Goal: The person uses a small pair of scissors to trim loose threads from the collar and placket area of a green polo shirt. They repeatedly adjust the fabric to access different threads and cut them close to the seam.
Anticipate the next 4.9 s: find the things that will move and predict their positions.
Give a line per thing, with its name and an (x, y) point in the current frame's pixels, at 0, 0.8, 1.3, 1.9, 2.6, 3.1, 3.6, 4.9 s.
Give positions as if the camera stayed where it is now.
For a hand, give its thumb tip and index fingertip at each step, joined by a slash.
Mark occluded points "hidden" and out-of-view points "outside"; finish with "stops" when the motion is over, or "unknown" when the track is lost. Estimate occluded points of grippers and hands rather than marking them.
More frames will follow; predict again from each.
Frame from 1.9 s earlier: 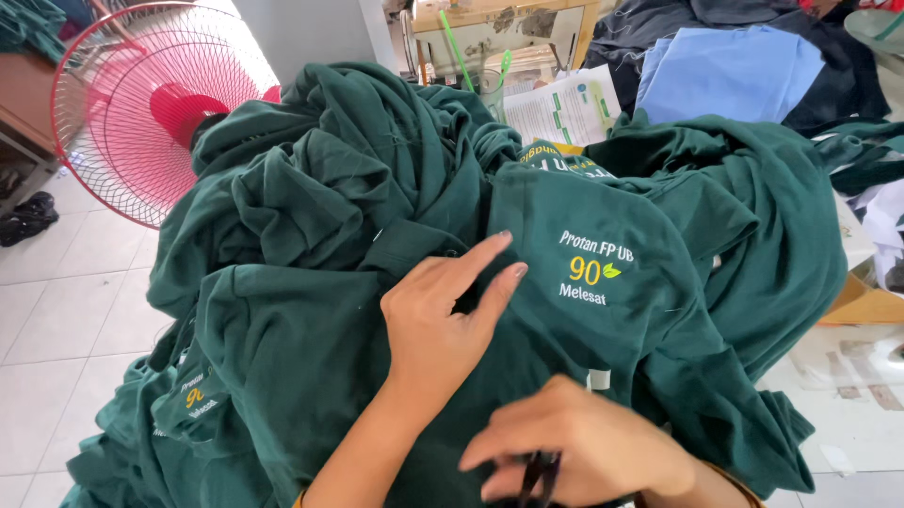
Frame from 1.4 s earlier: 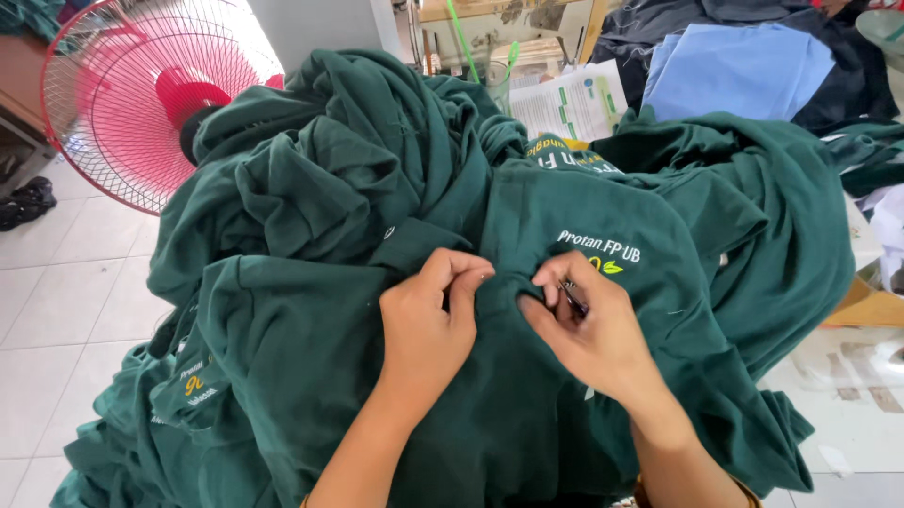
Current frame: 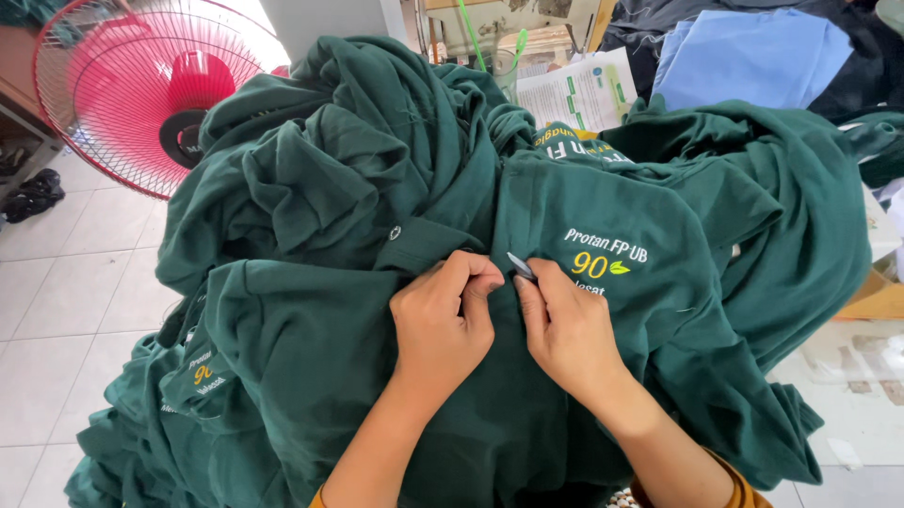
small thread snips: (523, 268) (612, 160) (596, 267) (524, 436) (691, 440) (717, 128) (702, 160) (701, 298)
green polo shirt with chest logo: (494, 339) (479, 348) (467, 377) (427, 457) (461, 507) (451, 322) (445, 280) (438, 286)
left hand: (494, 264)/(496, 287) (560, 296)/(527, 298) (387, 331)/(374, 317) (304, 443)/(313, 401) outside (249, 100)/(238, 65) (403, 272)/(430, 223) (559, 255)/(561, 236)
right hand: (525, 281)/(520, 278) (578, 170)/(593, 196) (564, 309)/(537, 239) (487, 465)/(499, 402) (648, 479)/(660, 426) (682, 90)/(698, 96) (637, 170)/(653, 178) (631, 253)/(656, 254)

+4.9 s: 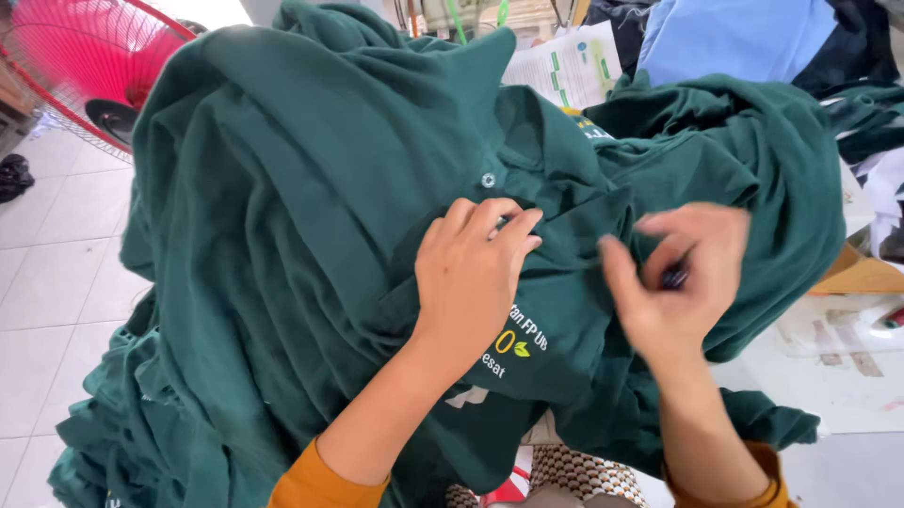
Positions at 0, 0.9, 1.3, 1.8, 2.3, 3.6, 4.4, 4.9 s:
small thread snips: (674, 275) (573, 277) (561, 272) (555, 264) (592, 250) (532, 262) (551, 248) (470, 306)
green polo shirt with chest logo: (410, 268) (403, 270) (402, 267) (402, 266) (401, 272) (388, 274) (386, 281) (379, 274)
left hand: (534, 233)/(534, 214) (530, 240)/(519, 250) (530, 243)/(522, 257) (532, 243)/(530, 256) (538, 394)/(523, 405) (498, 250)/(500, 253) (394, 283)/(406, 286) (396, 300)/(404, 306)
right hand: (606, 230)/(630, 231) (561, 274)/(569, 271) (552, 274)/(565, 279) (555, 271)/(559, 273) (588, 259)/(582, 273) (528, 271)/(540, 273) (552, 255)/(545, 272) (470, 314)/(490, 310)

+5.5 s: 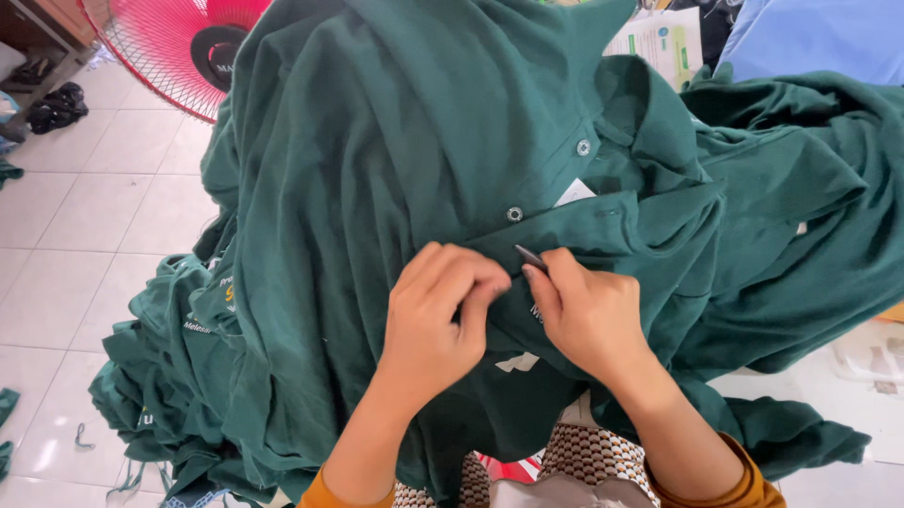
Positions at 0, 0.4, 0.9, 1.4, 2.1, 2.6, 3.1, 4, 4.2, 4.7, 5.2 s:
small thread snips: (531, 258) (728, 225) (680, 318) (671, 340) (678, 325) (680, 342) (607, 314) (593, 317) (609, 325) (531, 286) (653, 286)
left hand: (499, 277)/(511, 293) (532, 468)/(541, 456) (485, 243)/(483, 271) (489, 271)/(493, 259) (565, 283)/(568, 283) (565, 286)/(574, 278) (562, 286)/(570, 282) (491, 274)/(504, 288) (459, 261)/(463, 272) (483, 279)/(492, 294) (572, 435)/(558, 439)
right hand: (540, 269)/(551, 278) (684, 235)/(686, 221) (642, 280)/(642, 281) (641, 290)/(625, 309) (634, 295)/(627, 299) (640, 313)/(634, 301) (595, 316)/(597, 308) (584, 315)/(579, 309) (592, 329)/(602, 311) (522, 295)/(529, 275) (646, 277)/(627, 273)

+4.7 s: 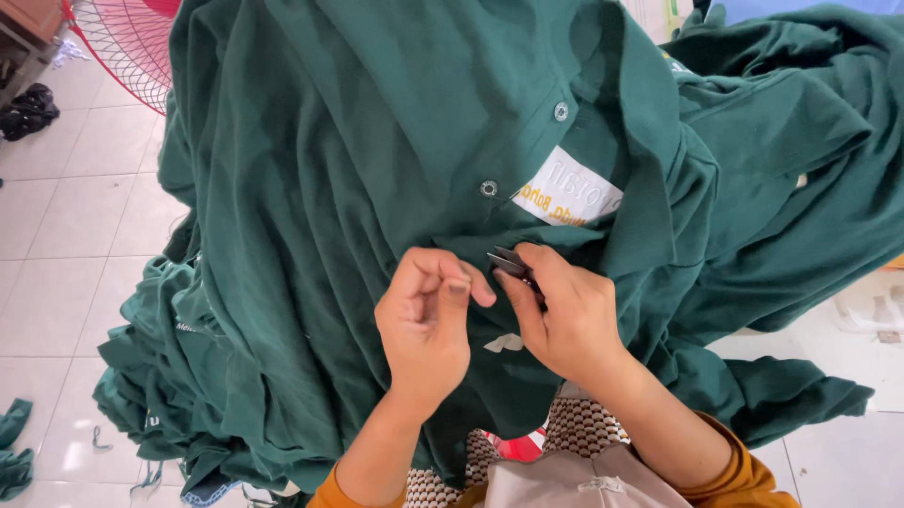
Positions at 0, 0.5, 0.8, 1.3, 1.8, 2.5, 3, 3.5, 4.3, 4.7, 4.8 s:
small thread snips: (514, 267) (643, 258) (648, 260) (555, 272) (509, 267) (503, 267) (504, 268) (674, 255) (687, 299) stops
green polo shirt with chest logo: (438, 219) (435, 225) (435, 213) (434, 216) (434, 224) (436, 220) (433, 220) (440, 231) (457, 222) stops
left hand: (458, 266)/(470, 281) (562, 423)/(549, 427) (510, 241)/(497, 231) (476, 238)/(487, 245) (473, 265)/(485, 278) (473, 271)/(486, 279) (478, 272)/(490, 281) (361, 186)/(368, 155) (617, 286)/(604, 264) (630, 272)/(632, 276) (619, 266)/(626, 274)
right hand: (506, 278)/(512, 255) (635, 249)/(616, 245) (647, 247)/(631, 245) (539, 274)/(542, 256) (508, 278)/(509, 264) (506, 278)/(503, 265) (508, 280)/(504, 265) (637, 243)/(642, 208) (671, 278)/(689, 280) (674, 267)/(683, 280) (667, 265)/(682, 278)

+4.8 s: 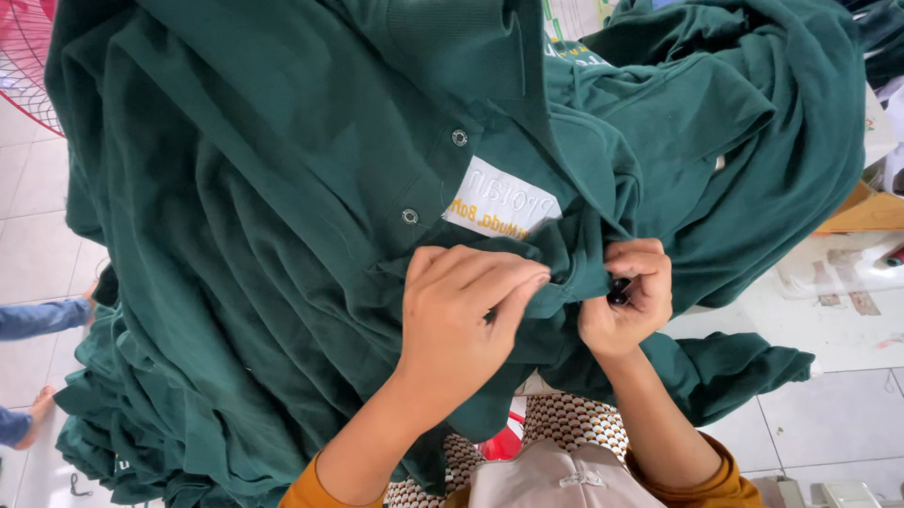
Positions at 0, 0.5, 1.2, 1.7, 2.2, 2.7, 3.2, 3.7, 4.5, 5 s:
small thread snips: (619, 291) (637, 293) (646, 284) (580, 319) (555, 303) (553, 313) (625, 321) (574, 303) (628, 282) (598, 291)
left hand: (535, 273)/(542, 280) (555, 309)/(560, 279) (533, 284)/(547, 292) (526, 292)/(537, 301) (525, 306)/(547, 316) (527, 306)/(546, 318) (559, 396)/(547, 393) (528, 296)/(539, 292) (500, 293)/(504, 286) (509, 304)/(520, 294)
right hand: (597, 261)/(611, 273) (594, 260)/(615, 272) (595, 268)/(614, 268) (551, 322)/(574, 304) (551, 308)/(562, 300) (544, 317)/(553, 310) (586, 307)/(590, 313) (534, 289)/(533, 293) (592, 271)/(578, 260) (566, 280)/(570, 345)

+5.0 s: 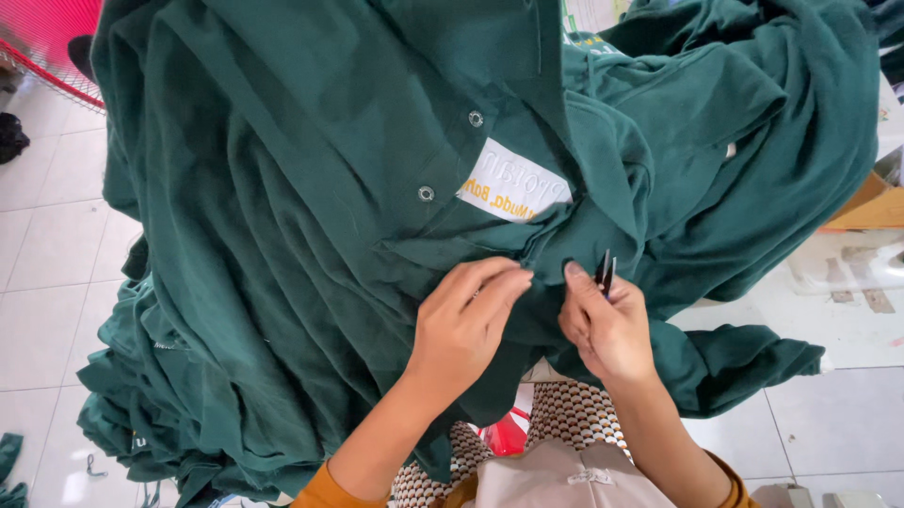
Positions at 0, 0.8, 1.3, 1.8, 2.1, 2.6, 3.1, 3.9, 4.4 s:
small thread snips: (606, 274) (610, 284) (609, 287) (557, 314) (548, 309) (613, 309) outside (776, 56) (664, 105)
green polo shirt with chest logo: (395, 233) (394, 231) (389, 231) (394, 232) (387, 232) (384, 234) (398, 203) (377, 231) (384, 215)
left hand: (519, 279)/(530, 269) (533, 280)/(540, 268) (504, 281)/(516, 291) (508, 297)/(519, 297) (509, 299)/(520, 303) (555, 343)/(536, 341) (410, 203)/(285, 169) outside (254, 171)/(263, 142)
right hand: (575, 262)/(577, 326) (568, 277)/(587, 336) (572, 291)/(587, 341) (554, 321)/(561, 309) (550, 315)/(557, 309) (573, 273)/(576, 294) (502, 1)/(550, 3) (698, 59)/(703, 69) (616, 93)/(620, 119)

